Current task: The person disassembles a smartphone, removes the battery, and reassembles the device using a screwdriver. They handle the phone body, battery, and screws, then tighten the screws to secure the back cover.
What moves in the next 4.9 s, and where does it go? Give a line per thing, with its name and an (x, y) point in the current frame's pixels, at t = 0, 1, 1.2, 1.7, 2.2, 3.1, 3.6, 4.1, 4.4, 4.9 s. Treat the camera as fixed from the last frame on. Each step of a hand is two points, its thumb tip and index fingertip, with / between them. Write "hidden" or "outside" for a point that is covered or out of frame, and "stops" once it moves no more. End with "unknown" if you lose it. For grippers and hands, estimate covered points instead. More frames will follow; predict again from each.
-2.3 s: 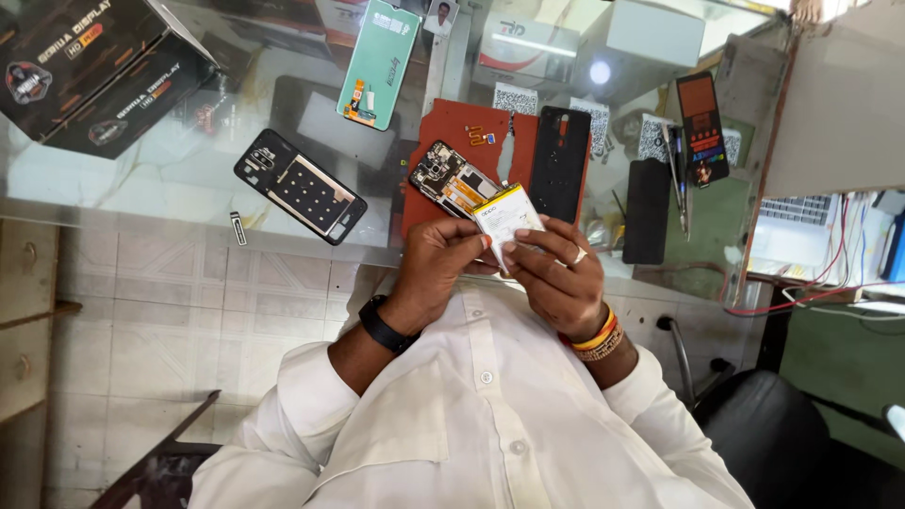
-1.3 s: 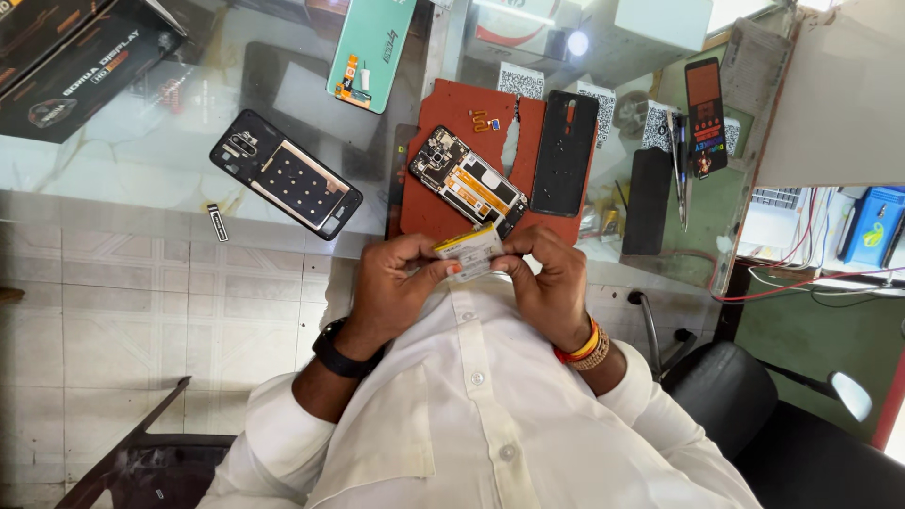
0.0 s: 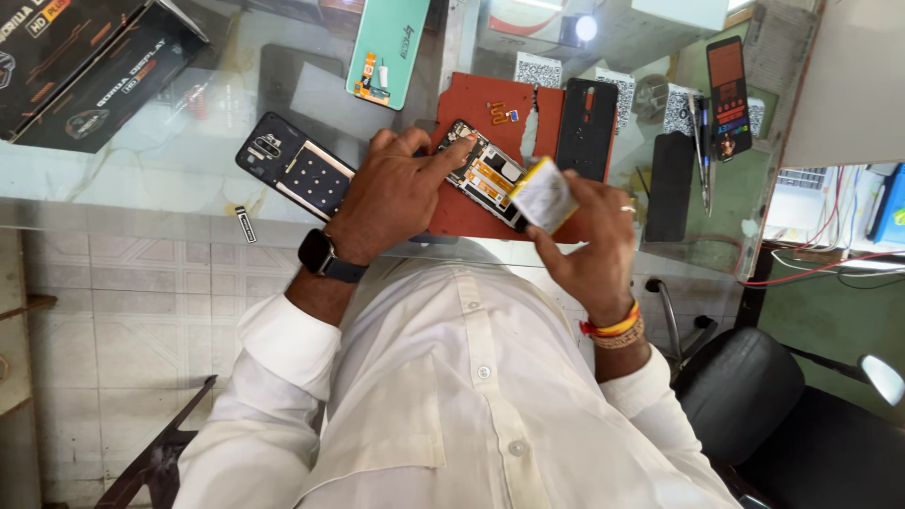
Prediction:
white battery with yellow edge: (544, 197) (495, 183) (494, 182) (498, 185) (501, 185) (491, 186) stops
left hand: (437, 176)/(471, 138) (450, 175)/(472, 145) (453, 171)/(481, 137) (470, 172)/(493, 141) (473, 180)/(488, 152) (450, 166)/(461, 146) stops
right hand: (537, 227)/(566, 179) (498, 215)/(511, 175) (500, 215)/(510, 175) (499, 216)/(511, 174) (498, 216)/(510, 174) (495, 217)/(484, 152) stops

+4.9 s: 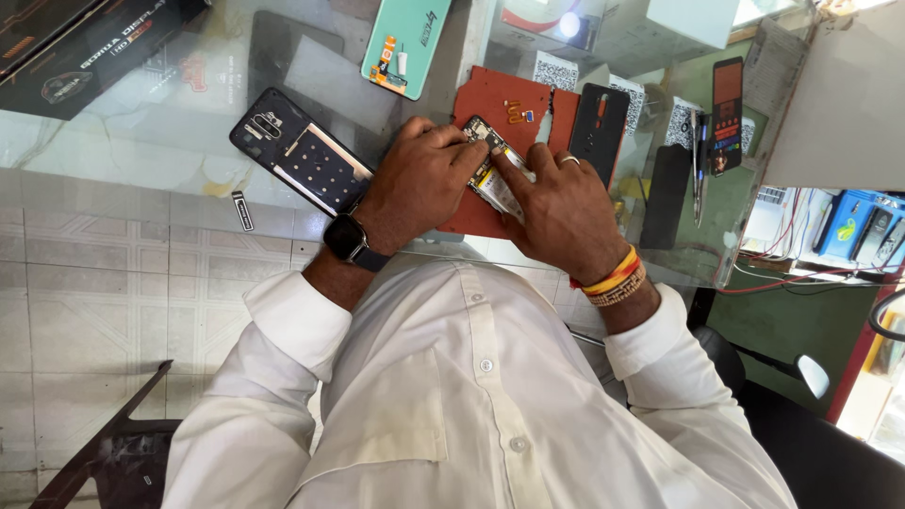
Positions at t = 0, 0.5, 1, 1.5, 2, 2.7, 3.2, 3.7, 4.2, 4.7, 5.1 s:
white battery with yellow edge: (499, 188) (507, 184) (515, 181) stops
black phone midframe housing: (303, 151) (303, 151) (303, 151) (303, 151) (303, 151) (303, 151) (303, 151) (303, 151) (315, 160) (310, 158) (323, 158)
left hand: (472, 163)/(482, 145) (471, 164)/(482, 144) (468, 191)/(495, 173) (473, 212)/(485, 196) (484, 198)/(498, 183) (486, 186)/(512, 158) (483, 193)/(506, 163) (484, 193)/(509, 159) (278, 131)/(251, 99) (220, 137)/(211, 108) (226, 134)/(219, 104)
right hand: (503, 217)/(495, 150) (512, 218)/(518, 161) (504, 216)/(514, 184) (505, 250)/(521, 208) (506, 234)/(523, 203) (509, 217)/(543, 186) (505, 219)/(540, 189) (506, 220)/(538, 190) (516, 213)/(548, 182) (324, 233)/(355, 143) (336, 211)/(364, 152)

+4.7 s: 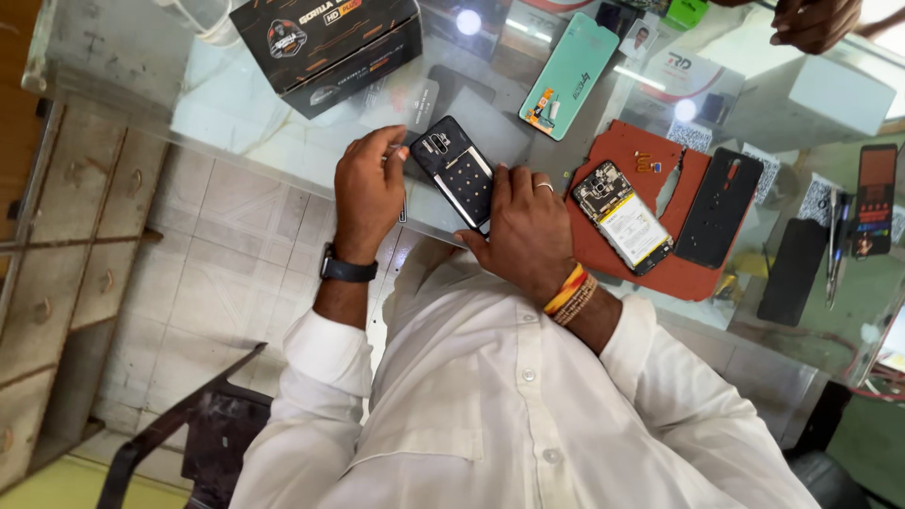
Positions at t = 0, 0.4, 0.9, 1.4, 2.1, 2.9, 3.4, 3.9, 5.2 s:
opened smartphone body: (622, 218) (622, 218) (622, 218) (622, 216) (615, 219) (616, 219) (619, 223) (625, 225) (633, 237)
black phone midframe housing: (460, 174) (467, 177) (714, 222) (711, 233) (625, 212) (619, 216) (621, 221) (625, 224) (625, 237)
left hand: (403, 145)/(403, 124) (407, 145)/(408, 122) (483, 190)/(487, 149) (605, 282)/(624, 253) (539, 186)/(569, 133) (566, 194)/(623, 135) (576, 201)/(629, 165) (603, 193)/(605, 184) (620, 245)/(659, 223)
right hand: (459, 235)/(504, 165) (471, 220)/(506, 175) (699, 279)/(734, 236) (718, 287)/(716, 247) (637, 260)/(671, 217) (625, 263)/(661, 213) (621, 262)/(658, 212) (621, 264)/(656, 224) (684, 262)/(704, 250)

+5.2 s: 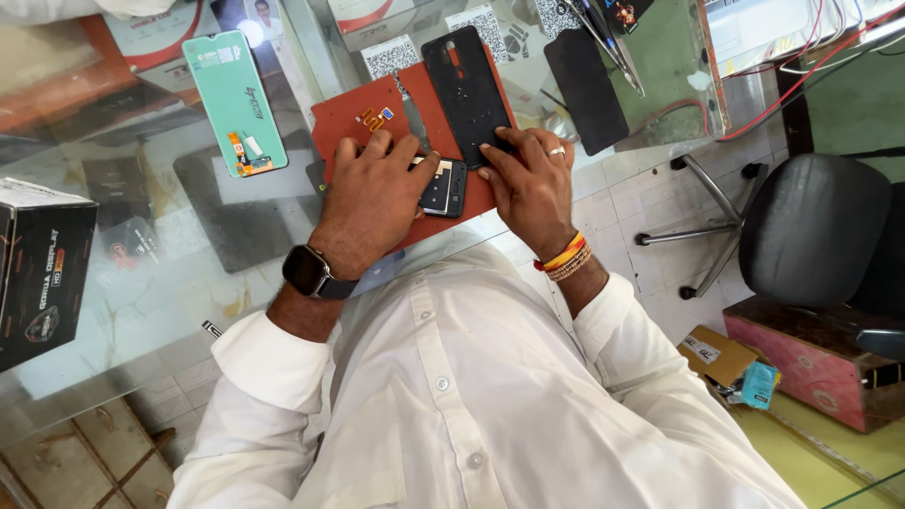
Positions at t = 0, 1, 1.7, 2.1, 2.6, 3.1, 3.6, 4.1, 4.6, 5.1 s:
opened smartphone body: (428, 185) (388, 179) (390, 179) (391, 179) (407, 183) (435, 212) (424, 219) (397, 213) (368, 198) (383, 197)
black phone midframe housing: (428, 185) (388, 179) (389, 178) (390, 178) (407, 183) (434, 214) (421, 222) (393, 215) (364, 201) (380, 200)
left hand: (421, 203)/(432, 159) (457, 203)/(452, 170) (462, 210)/(460, 170) (455, 213)/(459, 162) (441, 193)/(437, 173) (418, 201)/(415, 189) (408, 223)/(407, 205) (376, 214)/(374, 194) (311, 176)/(325, 164) (379, 201)/(371, 187)
right hand: (483, 170)/(487, 149) (454, 218)/(478, 156) (454, 218)/(472, 160) (454, 215)/(479, 164) (449, 213)/(470, 172) (429, 218)/(435, 201) (415, 224)/(417, 216) (413, 232)/(407, 204) (404, 216)/(393, 191) (410, 206)/(402, 188)

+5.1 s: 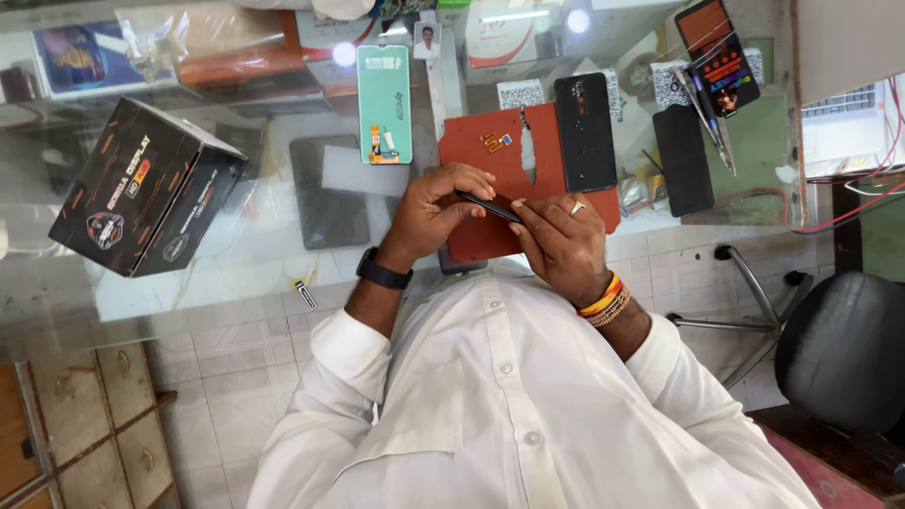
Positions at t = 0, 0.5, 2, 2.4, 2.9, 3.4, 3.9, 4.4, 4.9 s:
opened smartphone body: (491, 208) (504, 214) (506, 236) (505, 240) (495, 228) (474, 221) (466, 210) (460, 211) (458, 213)
black phone midframe housing: (491, 209) (503, 215) (506, 238) (504, 243) (495, 231) (474, 224) (466, 212) (460, 214) (458, 216)
left hand: (488, 210)/(486, 196) (490, 204)/(487, 196) (497, 215)/(499, 214) (504, 217)/(503, 219) (502, 218)/(497, 216) (486, 223)/(489, 211) (482, 213)/(478, 200) (471, 215)/(469, 200) (483, 227)/(475, 206)
right hand: (515, 221)/(516, 202) (533, 229)/(531, 213) (511, 261)/(528, 231) (516, 252)/(529, 242) (501, 260)/(514, 220) (496, 247)/(491, 211) (493, 232)/(492, 205) (492, 235)/(486, 209) (482, 235)/(475, 209)

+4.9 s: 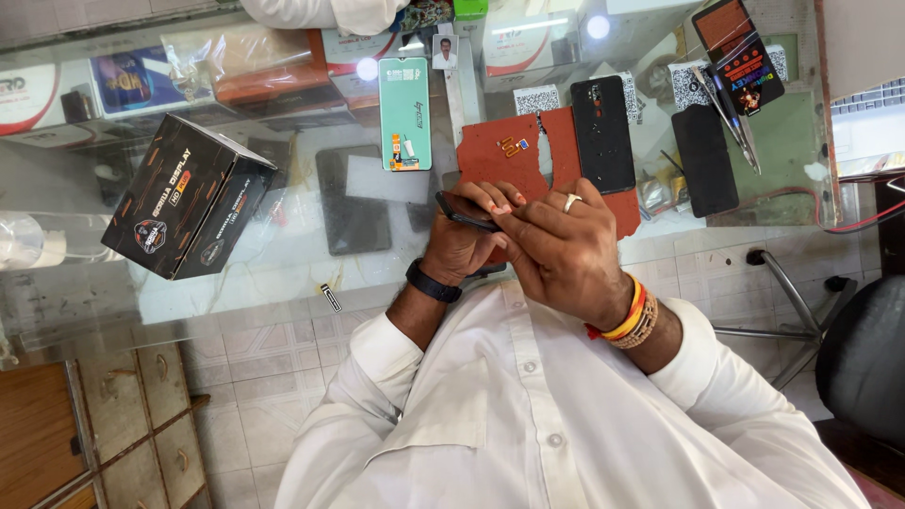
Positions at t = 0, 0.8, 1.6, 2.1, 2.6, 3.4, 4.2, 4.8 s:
opened smartphone body: (475, 215) (481, 223) (492, 217) (490, 217) (493, 221) (511, 215) (502, 250) (538, 201)
black phone midframe housing: (475, 218) (479, 227) (491, 220) (490, 219) (492, 224) (511, 216) (503, 254) (538, 204)
left hand: (500, 228)/(492, 208) (478, 214)/(484, 205) (492, 206)/(486, 192) (488, 204)/(478, 192) (500, 218)/(495, 207) (506, 210)/(505, 195) (487, 219)/(489, 236) (490, 198)/(494, 133)
right hand: (499, 236)/(492, 210) (502, 253)/(498, 213) (519, 246)/(516, 211) (535, 259)/(526, 214) (521, 244)/(512, 218) (518, 233)/(523, 193) (532, 232)/(517, 224) (564, 219)/(574, 213)

